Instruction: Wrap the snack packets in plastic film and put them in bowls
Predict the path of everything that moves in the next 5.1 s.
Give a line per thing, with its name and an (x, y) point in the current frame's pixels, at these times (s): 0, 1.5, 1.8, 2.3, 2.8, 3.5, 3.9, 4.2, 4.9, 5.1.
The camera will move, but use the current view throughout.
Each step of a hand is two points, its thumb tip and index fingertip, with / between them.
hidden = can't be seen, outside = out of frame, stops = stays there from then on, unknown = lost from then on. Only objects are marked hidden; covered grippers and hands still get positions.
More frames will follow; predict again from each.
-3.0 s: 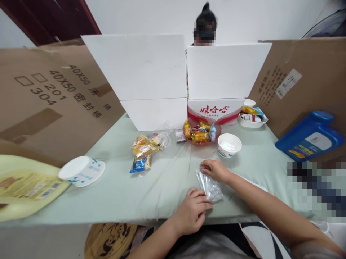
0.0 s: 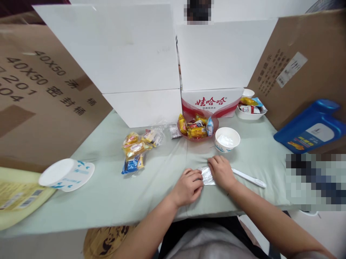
clear plastic film: (175, 131) hidden (179, 140) (202, 167) (205, 169) (203, 169) (197, 171) (195, 172) (208, 185) (202, 194)
dark brown snack packets: (175, 132) hidden (179, 141) (204, 171) (206, 172) (203, 171) (197, 175) (199, 178) (222, 191) (226, 195)
white utility knife: (250, 178) (250, 178) (250, 178) (250, 178) (246, 174) (237, 171) (249, 175) stops
left hand: (201, 187)/(205, 188) (181, 139)/(177, 128) (177, 148)/(180, 143) (194, 177)/(200, 172) (194, 176)/(199, 170) (196, 177)/(196, 168) (187, 170)/(187, 171) (183, 170)/(184, 159) (191, 192)/(197, 201) (178, 198)/(185, 206)
right hand: (210, 164)/(208, 163) (214, 143)/(215, 140) (214, 143)/(215, 140) (221, 146)/(219, 142) (244, 174)/(239, 169) (236, 171)/(231, 167) (200, 176)/(198, 162) (213, 167)/(208, 166) (224, 183)/(218, 168) (224, 206)/(221, 205)

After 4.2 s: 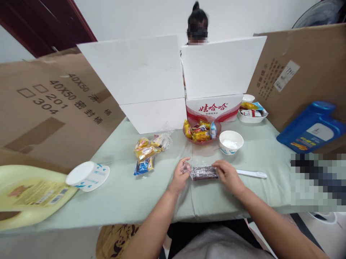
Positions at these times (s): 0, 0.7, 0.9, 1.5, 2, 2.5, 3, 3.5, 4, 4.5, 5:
clear plastic film: (201, 172) (213, 183) (208, 192) (214, 192) (219, 192) (223, 190) (218, 187) (218, 187) (218, 187) (212, 187) (214, 185)
dark brown snack packets: (204, 173) (224, 180) (227, 182) (227, 182) (227, 182) (227, 182) (227, 186) (201, 130) stops
left hand: (189, 171)/(190, 161) (198, 191)/(204, 199) (186, 197)/(192, 205) (197, 185)/(194, 171) (210, 202)/(204, 173) (209, 192)/(199, 173) (219, 198)/(217, 181) (199, 140)/(198, 131) (211, 160)/(210, 156) (194, 184)/(195, 178) (191, 206)/(194, 209)
right hand: (218, 168)/(213, 167) (229, 182)/(223, 168) (230, 204)/(227, 204) (231, 205)/(223, 201) (234, 199)/(233, 175) (248, 186)/(250, 170) (232, 185)/(226, 170) (228, 185)/(223, 176) (224, 192)/(220, 177) (230, 189)/(224, 180) (244, 203)/(233, 187)

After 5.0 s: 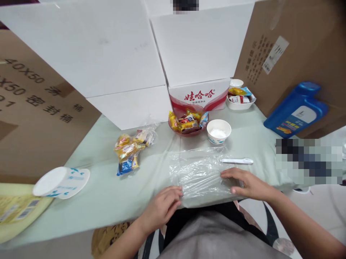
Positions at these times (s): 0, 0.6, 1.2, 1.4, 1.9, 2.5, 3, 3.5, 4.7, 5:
clear plastic film: (201, 177) (198, 184) (194, 184) (195, 185) (197, 183) (199, 188) (198, 184) (201, 180) (207, 181) (208, 183)
left hand: (178, 201)/(182, 203) (168, 182)/(167, 178) (167, 193)/(167, 196) (172, 196)/(169, 198) (174, 195)/(171, 198) (195, 207)/(198, 196) (185, 179)/(177, 175) (174, 173)/(173, 172) (201, 191)/(207, 181) (199, 195)/(206, 185)
right hand: (230, 191)/(221, 177) (231, 178)/(228, 181) (229, 183)/(224, 184) (224, 176)/(218, 167) (216, 186)/(213, 172) (213, 179)/(210, 180) (220, 170)/(220, 170) (219, 160)/(219, 158) (224, 156)/(222, 154) (225, 161)/(219, 163)

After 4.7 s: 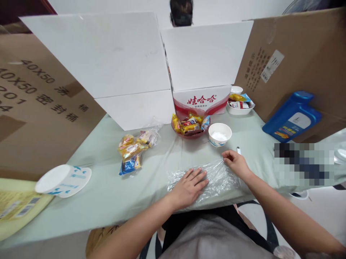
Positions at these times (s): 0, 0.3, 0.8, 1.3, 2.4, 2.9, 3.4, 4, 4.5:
clear plastic film: (208, 182) (209, 185) (203, 184) (192, 178) (193, 177) (195, 178) (197, 178) (195, 172) (208, 182)
left hand: (202, 192)/(208, 182) (201, 196)/(207, 186) (180, 189)/(183, 185) (171, 178)/(172, 175) (167, 180)/(162, 174) (176, 202)/(176, 189) (162, 194)/(166, 194) (168, 171)/(169, 168) (188, 170)/(188, 160)
right hand: (224, 159)/(222, 156) (225, 164)/(220, 165) (223, 166)/(218, 165) (213, 184)/(210, 179) (222, 166)/(222, 166) (221, 190)/(220, 183) (230, 189)/(227, 190) (219, 164)/(220, 160) (229, 189)/(222, 185)

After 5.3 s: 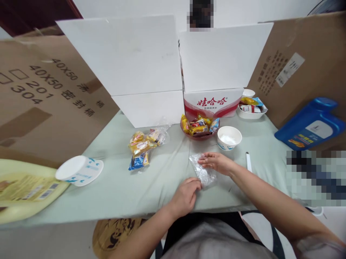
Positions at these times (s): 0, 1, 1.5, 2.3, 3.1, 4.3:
clear plastic film: (204, 171) (200, 173) (206, 175) (206, 166) (226, 139) (229, 138)
yellow and red snack packets: (156, 136) (156, 136) (156, 136) (156, 136) (156, 136) (186, 144)
clear plastic film: (159, 135) (159, 135) (159, 135) (159, 135) (159, 135) (183, 142)
left hand: (193, 193)/(204, 190) (196, 169)/(198, 170) (197, 178)/(203, 179) (199, 176)/(204, 172) (195, 173)/(199, 172) (181, 137)/(179, 136)
right hand: (203, 161)/(203, 157) (199, 164)/(195, 162) (210, 190)/(205, 190) (211, 155)/(208, 154) (224, 141)/(225, 140) (243, 168)/(244, 163)

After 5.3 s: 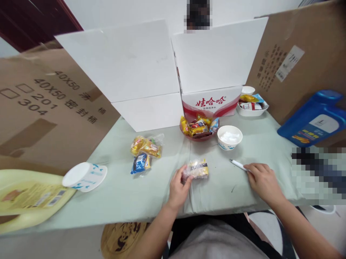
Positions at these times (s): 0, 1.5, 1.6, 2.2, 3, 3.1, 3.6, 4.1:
yellow and red snack packets: (197, 170) (199, 170) (199, 170) (198, 171) (199, 126) stops
clear plastic film: (196, 172) (192, 194) (196, 191) (201, 193) (201, 193) (201, 193) (194, 194) (186, 188)
left hand: (190, 176)/(187, 167) (153, 202)/(164, 204) (164, 200)/(175, 202) (193, 181)/(194, 169) (197, 188)/(190, 164) (197, 188)/(191, 165) (176, 164)/(173, 155) (176, 158)/(170, 157)
right hand: (246, 171)/(241, 168) (226, 199)/(222, 200) (221, 187)/(220, 190) (201, 180)/(195, 166) (202, 136)/(200, 126) (200, 153)/(197, 146) (203, 177)/(207, 155) (204, 182)/(204, 163)

